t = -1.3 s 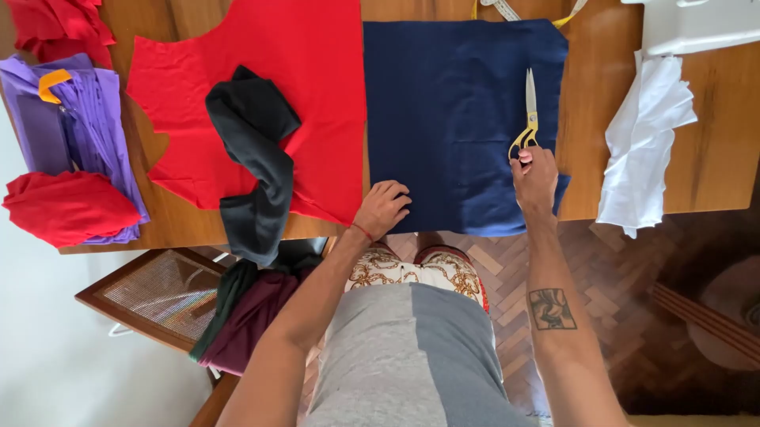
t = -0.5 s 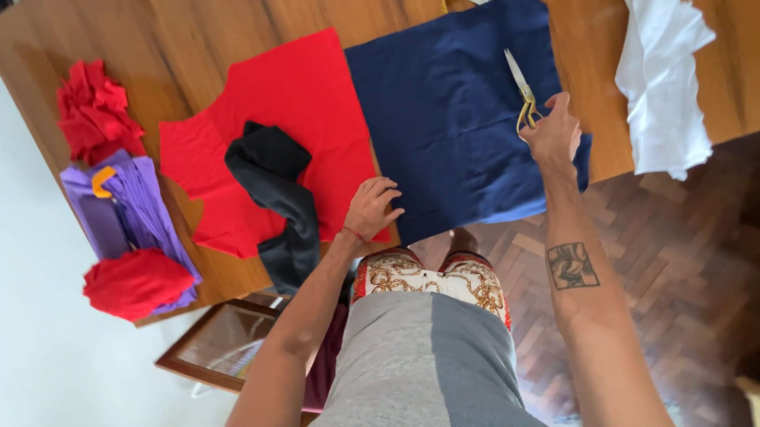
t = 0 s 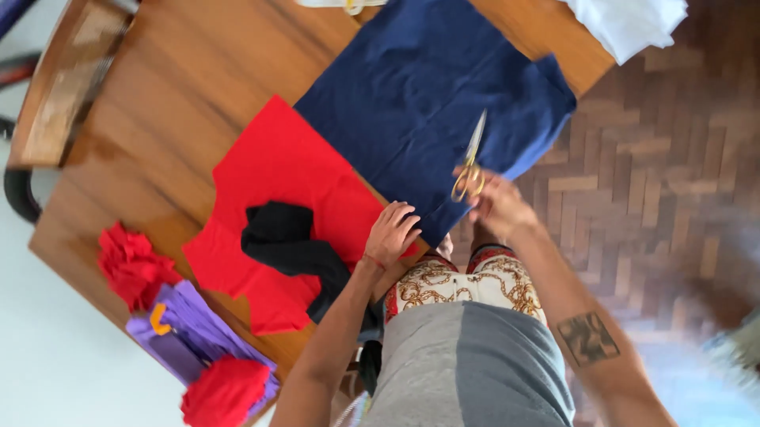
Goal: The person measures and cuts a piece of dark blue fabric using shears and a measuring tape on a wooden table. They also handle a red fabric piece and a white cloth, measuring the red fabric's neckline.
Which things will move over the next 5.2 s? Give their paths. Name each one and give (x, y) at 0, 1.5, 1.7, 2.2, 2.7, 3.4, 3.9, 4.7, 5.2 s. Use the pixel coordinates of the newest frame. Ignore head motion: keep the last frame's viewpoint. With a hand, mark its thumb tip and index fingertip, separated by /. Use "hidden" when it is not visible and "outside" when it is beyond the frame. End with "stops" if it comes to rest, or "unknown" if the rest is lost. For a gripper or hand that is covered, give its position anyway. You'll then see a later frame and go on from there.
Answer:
gold-handled fabric shears: (470, 163) (424, 221) (432, 215) (431, 215) (431, 215) (440, 211) (444, 239) (483, 211) (504, 208)
left hand: (421, 229)/(418, 218) (403, 258)/(414, 232) (404, 254)/(412, 232) (408, 252)/(415, 231) (407, 250)/(414, 232) (414, 249)/(420, 232) (415, 246)/(427, 227) (418, 244)/(422, 224) (407, 242)/(404, 242)
right hand: (468, 183)/(461, 173) (402, 229)/(391, 240) (409, 218)/(397, 231) (412, 218)/(396, 231) (410, 218)/(396, 225) (416, 214)/(404, 223) (436, 237)/(416, 257) (486, 226)/(498, 240) (517, 226)/(528, 230)

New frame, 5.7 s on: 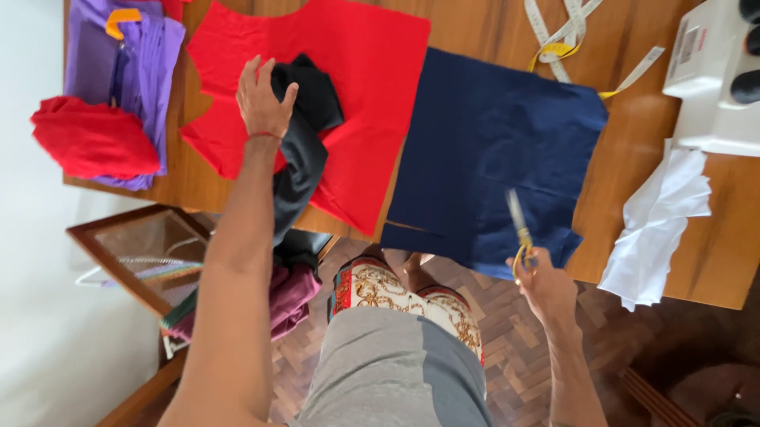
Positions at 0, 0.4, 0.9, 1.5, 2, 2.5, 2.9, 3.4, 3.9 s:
gold-handled fabric shears: (524, 237) (527, 201) (517, 208) stops
black cloth: (303, 142) (295, 141) (279, 159) (350, 159) (345, 169) (337, 174) (340, 174) stops
yellow and white measuring tape: (565, 43) (565, 43) (565, 43) (564, 15) (519, 37) (514, 41) (515, 44) stops
left hand: (293, 86)/(273, 60) (290, 82)/(279, 75) (277, 129)/(273, 112) (374, 127)/(376, 111) (388, 148)/(381, 121) (382, 154)/(382, 118) (387, 146)/(383, 113) (387, 145)/(384, 112) (383, 139)/(379, 108)
right hand: (507, 265)/(532, 259) (536, 219)/(551, 218) (616, 77)/(626, 94) (608, 7)/(592, 4) (402, 149)/(400, 139) (395, 137)/(403, 129) (397, 137)/(404, 130) (396, 136)/(405, 129) (414, 136)/(411, 104)

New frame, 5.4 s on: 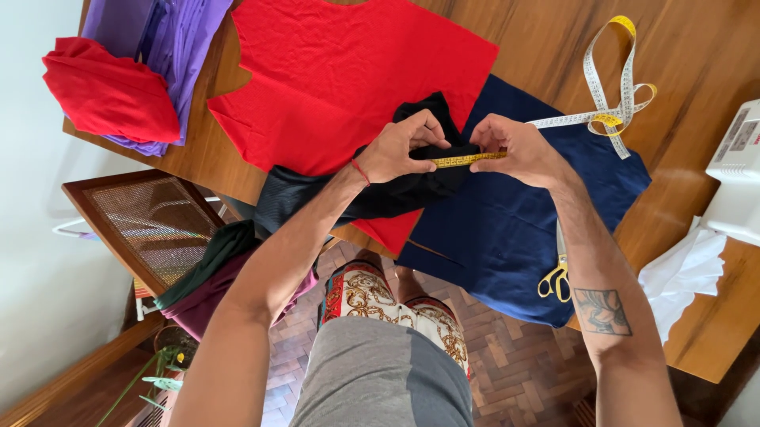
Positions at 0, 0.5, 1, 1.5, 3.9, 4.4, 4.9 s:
black cloth: (389, 193) (393, 187) (393, 178) (335, 184) (147, 221) stops
yellow and white measuring tape: (606, 113) (610, 106) (599, 111) (598, 111) (606, 103) (588, 128) (557, 159)
left hand: (437, 170)/(444, 138) (396, 176)/(410, 136) (384, 210)/(378, 146) (326, 194)/(316, 155) (84, 286)/(66, 286) (418, 210)/(426, 172) (445, 232)/(444, 222)
right hand: (470, 169)/(471, 145) (497, 151)/(501, 130) (571, 146)/(591, 118) (599, 136)/(627, 114) (603, 85)/(607, 68) (499, 206)/(497, 198) (481, 244)/(482, 236)

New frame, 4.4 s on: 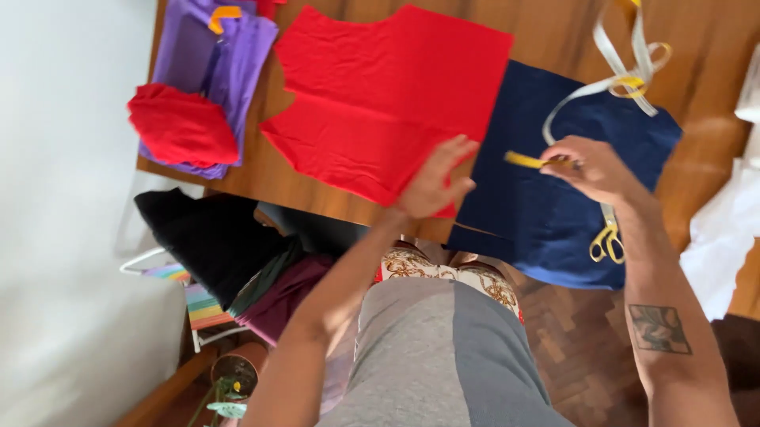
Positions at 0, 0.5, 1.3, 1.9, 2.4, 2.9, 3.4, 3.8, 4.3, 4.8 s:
yellow and white measuring tape: (617, 85) (604, 125) (607, 141) (614, 156) (610, 156) (614, 155) (616, 157) (611, 172) stops
left hand: (471, 181)/(474, 145) (492, 210)/(489, 201) (492, 217)/(493, 212) (470, 211)/(458, 203) (464, 210)/(458, 203) (511, 253)/(522, 233) (507, 252)/(515, 226) (496, 239)/(514, 229) (499, 243)/(516, 229) (487, 239)/(510, 228)
right hand: (545, 169)/(542, 162) (529, 217)/(529, 209) (523, 227)/(521, 217) (542, 228)/(548, 228) (535, 231)/(544, 229) (535, 230)/(543, 231) (542, 225)/(550, 217) (612, 241)/(621, 237) (598, 257)/(614, 245) (594, 254)/(609, 244)

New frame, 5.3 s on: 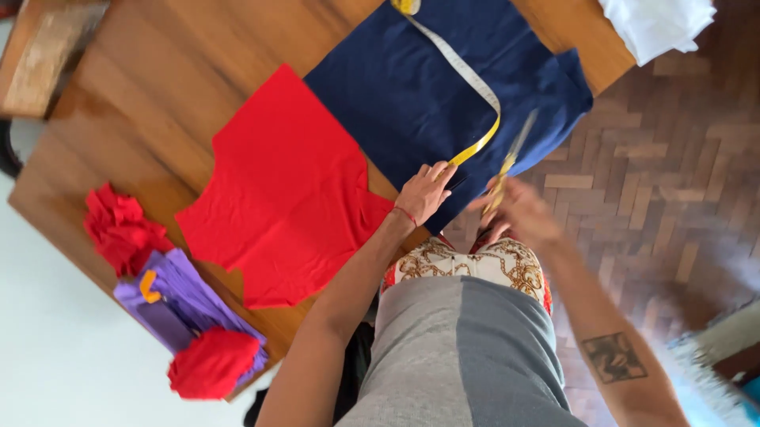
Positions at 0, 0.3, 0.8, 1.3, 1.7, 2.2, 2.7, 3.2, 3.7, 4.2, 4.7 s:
gold-handled fabric shears: (506, 168) (454, 219) (441, 213) (447, 206) (444, 204) (445, 202) (447, 200) (458, 202) (492, 195) stops
left hand: (448, 193)/(457, 167) (444, 200)/(452, 168) (439, 200)/(450, 167) (439, 200)/(448, 168) (436, 202)/(447, 169) (436, 202)/(446, 169) (437, 203)/(446, 170) (440, 203)/(447, 171) (446, 199)/(452, 168) stops
right hand: (489, 194)/(486, 186) (453, 219)/(432, 232) (434, 214)/(414, 230) (434, 202)/(413, 231) (426, 202)/(413, 216) (429, 202)/(417, 214) (429, 202)/(418, 213) (444, 202)/(428, 215) (488, 212)/(499, 225) (496, 206)/(509, 216) (492, 207)/(508, 218)

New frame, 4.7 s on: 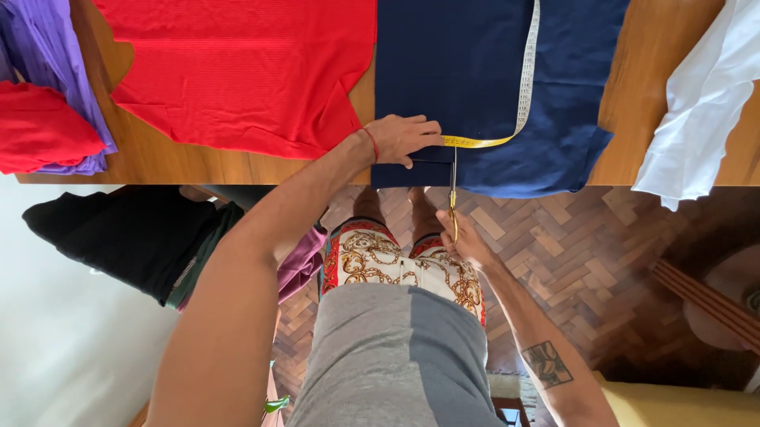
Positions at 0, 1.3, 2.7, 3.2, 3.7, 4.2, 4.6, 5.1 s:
gold-handled fabric shears: (452, 198) (453, 201) (453, 190) (454, 185) (455, 181) (454, 179) stops
left hand: (409, 167)/(443, 143) (444, 170)/(446, 161) (453, 162)/(448, 168) (451, 162)/(446, 168) (451, 166)/(447, 169) (453, 195)/(456, 166) (453, 200)/(460, 172) (452, 205)/(460, 175)
right hand: (439, 211)/(443, 229) (448, 208)/(439, 225) (445, 199)/(440, 218) (441, 190)/(442, 211) (439, 188)/(444, 209) (442, 184)/(443, 205) (442, 182)/(443, 205) (440, 179)/(434, 198)

